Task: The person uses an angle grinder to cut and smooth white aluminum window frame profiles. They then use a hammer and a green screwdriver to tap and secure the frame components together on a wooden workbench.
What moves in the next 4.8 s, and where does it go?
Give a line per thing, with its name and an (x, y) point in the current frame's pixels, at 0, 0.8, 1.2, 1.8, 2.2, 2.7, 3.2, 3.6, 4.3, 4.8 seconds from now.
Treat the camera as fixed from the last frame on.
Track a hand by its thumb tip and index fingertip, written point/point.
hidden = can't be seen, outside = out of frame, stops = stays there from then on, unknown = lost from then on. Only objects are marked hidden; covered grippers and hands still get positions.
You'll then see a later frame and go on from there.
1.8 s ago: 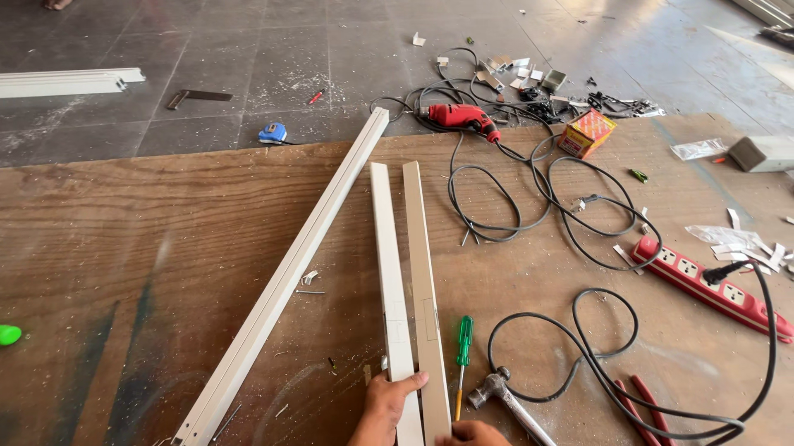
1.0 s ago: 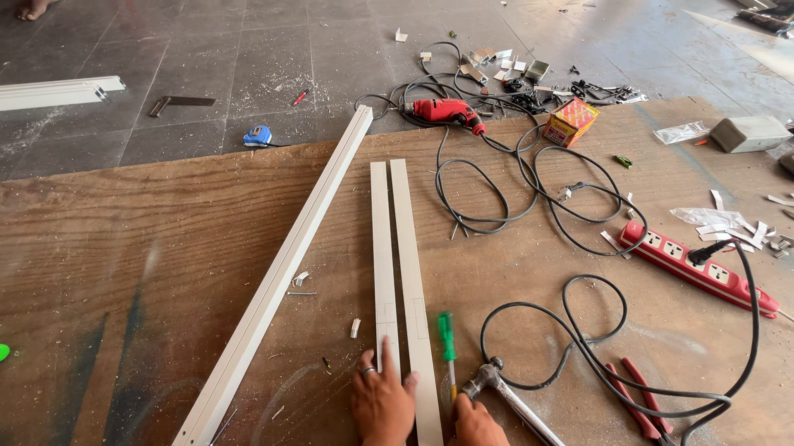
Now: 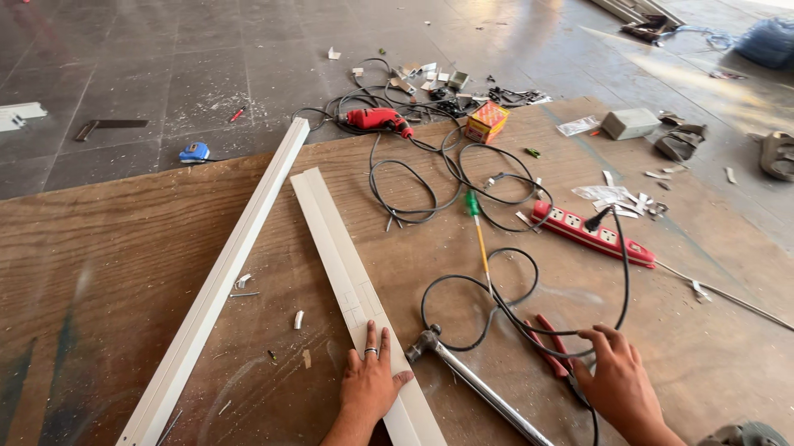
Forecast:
white aluminum profile with marked slots: (349, 304) (363, 311) (365, 304) (361, 298) stops
white aluminum profile with marked slots: (368, 299) (383, 304) (386, 298) stops
green angle grinder: hidden hidden hidden (510, 334) (433, 321) (430, 313) (437, 311) (425, 310) (434, 314) (444, 317)
left hand: (412, 378)/(383, 328) (427, 399)/(403, 337) (424, 394)/(400, 330) (468, 412)/(457, 365) (452, 388)/(434, 345) (445, 378)/(435, 342) (447, 366)/(445, 342) (452, 348)/(452, 334) (461, 336)/(463, 332) (456, 337)/(459, 336)
right hand: (574, 361)/(584, 332) (595, 400)/(604, 390) (575, 388)/(585, 378) (503, 345)/(503, 339) (459, 297)/(429, 315) (454, 284)/(431, 315) (590, 257)/(608, 250) (646, 247)/(660, 235) (632, 235)/(645, 223) (455, 311)/(457, 318)

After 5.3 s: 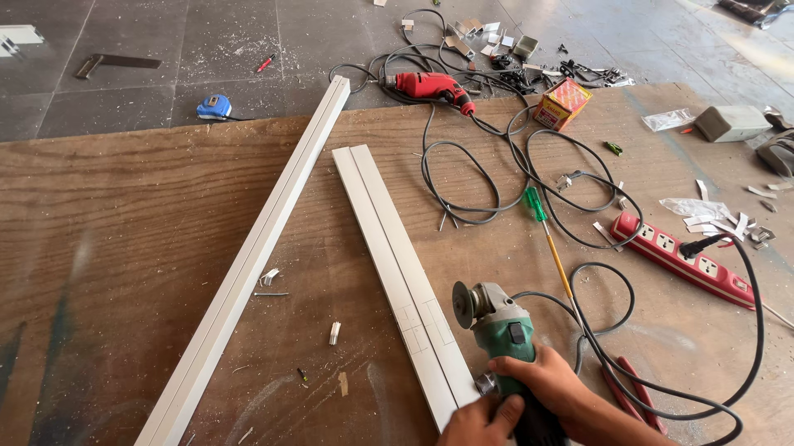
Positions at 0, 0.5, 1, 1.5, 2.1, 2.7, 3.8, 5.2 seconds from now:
left hand: (519, 399)/(506, 394) (523, 385)/(492, 354) (522, 377)/(493, 348) (518, 373)/(495, 347) (520, 372)/(496, 349) (517, 370)/(493, 346) (519, 379)/(498, 353) (536, 402)/(503, 367)
right hand: (495, 363)/(501, 359) (484, 346)/(496, 353) (485, 346)/(498, 357) (484, 344)/(497, 357) (482, 344)/(496, 356) (481, 342)/(496, 353) (483, 348)/(499, 360) (496, 366)/(509, 378)

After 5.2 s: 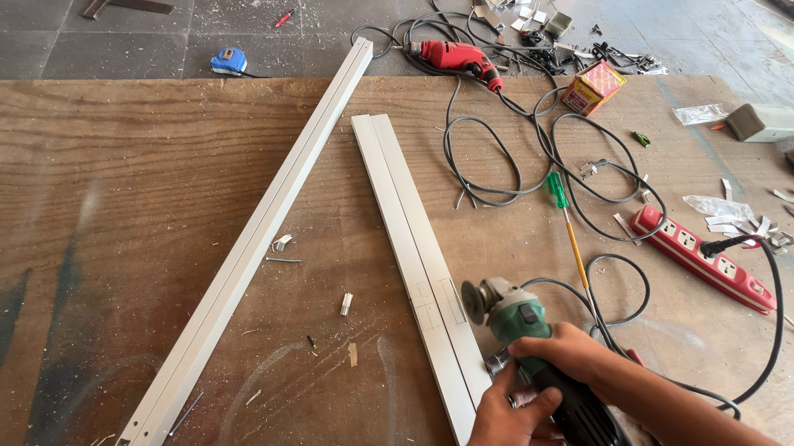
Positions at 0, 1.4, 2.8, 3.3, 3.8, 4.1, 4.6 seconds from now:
green angle grinder: (535, 349) (513, 328) (514, 334) (518, 344) (519, 347) (521, 351) (524, 354)
left hand: (553, 388)/(517, 350) (523, 353)/(496, 328) (525, 361)/(498, 335) (533, 374)/(501, 344) (531, 377)/(499, 352) (534, 382)/(504, 355) (536, 388)/(507, 358)
right hand: (515, 349)/(524, 361) (488, 322)/(503, 337) (491, 330)/(505, 343) (496, 339)/(509, 353) (500, 345)/(511, 358) (501, 349)/(513, 361) (504, 354)/(518, 364)

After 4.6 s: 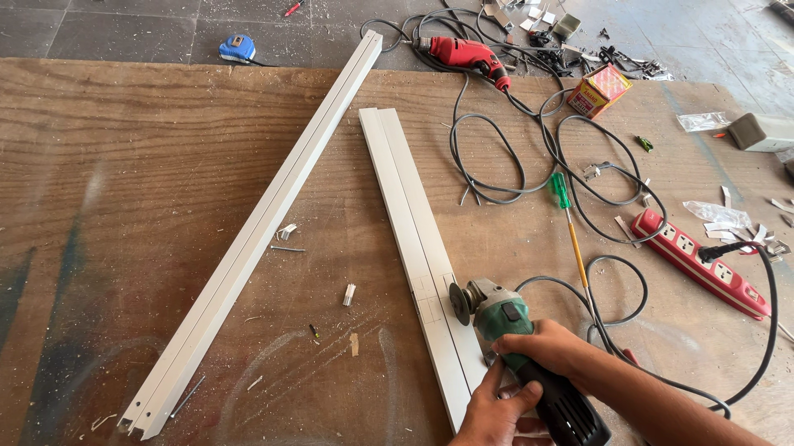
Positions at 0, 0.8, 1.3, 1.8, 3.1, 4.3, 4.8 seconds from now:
green angle grinder: (521, 349) (511, 330) (491, 329) (480, 328) (479, 330) (484, 338) (485, 344)
left hand: (531, 383)/(503, 354) (520, 357)/(493, 332) (498, 342)/(479, 328) (486, 341)/(477, 329) (483, 345)/(473, 336) (489, 356)/(472, 346) (491, 362)/(474, 348)
right hand: (501, 349)/(515, 360) (487, 323)/(495, 339) (468, 324)/(484, 337) (457, 322)/(473, 339) (455, 326)/(474, 340) (460, 338)/(476, 351) (461, 343)/(479, 356)

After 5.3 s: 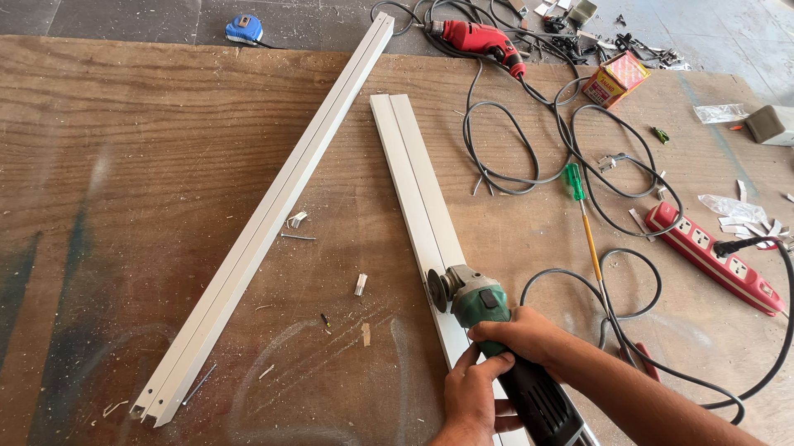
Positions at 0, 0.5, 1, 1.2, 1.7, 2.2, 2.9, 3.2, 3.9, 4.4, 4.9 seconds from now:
green angle grinder: (499, 337) (499, 343) (502, 345) (515, 332) (508, 321) (502, 315) (501, 313) (500, 313) (499, 318) (502, 325) (504, 331)
left hand: (508, 357)/(486, 343) (508, 363)/(486, 346) (514, 365)/(489, 345) (527, 356)/(501, 332) (518, 334)/(497, 317) (512, 327)/(492, 319) (510, 326)/(493, 319) (509, 327)/(492, 319) (508, 333)/(488, 326) (512, 341)/(487, 330) (514, 348)/(487, 337)
right hand: (474, 337)/(492, 348) (476, 343)/(493, 355) (481, 342)/(493, 350) (492, 330)/(509, 338) (484, 311)/(500, 326) (480, 309)/(494, 323) (478, 308)/(494, 321) (477, 309)/(493, 321) (478, 315)/(495, 326) (479, 321)/(494, 333) (482, 328)/(498, 339)

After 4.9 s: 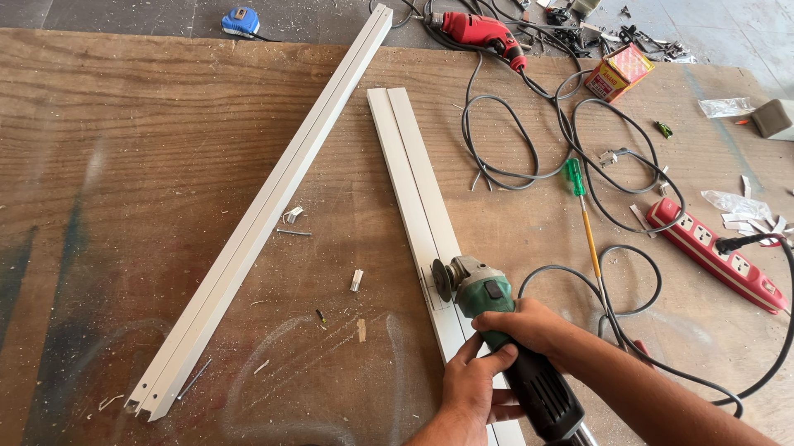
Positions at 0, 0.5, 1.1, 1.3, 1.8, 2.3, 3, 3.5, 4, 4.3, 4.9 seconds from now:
white aluminum profile with marked slots: (428, 282) (428, 282) (428, 282) (428, 282) (428, 282) (442, 292) (378, 222) (294, 268) (273, 286) stops
white aluminum profile with marked slots: (449, 249) (449, 249) (449, 249) (449, 249) (449, 249) (504, 321) (418, 238) (321, 294) (279, 311) (271, 302) (277, 307)
green angle grinder: (502, 330) (504, 335) (505, 340) (505, 341) (564, 339) (631, 379) (626, 355) (603, 327) (472, 244) (432, 246) (420, 251)
left hand: (511, 348)/(485, 336) (512, 355)/(486, 339) (514, 361)/(487, 346) (515, 362)/(488, 346) (535, 383)/(493, 339) (514, 406)/(442, 349) (375, 320)/(349, 261) (252, 383)/(242, 314) (248, 347)/(208, 332) stops
right hand: (480, 326)/(496, 338) (481, 332)/(497, 343) (482, 340)/(498, 352) (484, 341)/(499, 353) (553, 338)/(547, 350) (633, 400)/(619, 402) (623, 372)/(617, 373) (593, 345)/(593, 345) (452, 266)/(463, 238) (412, 269)/(424, 250) (404, 268)/(420, 249)

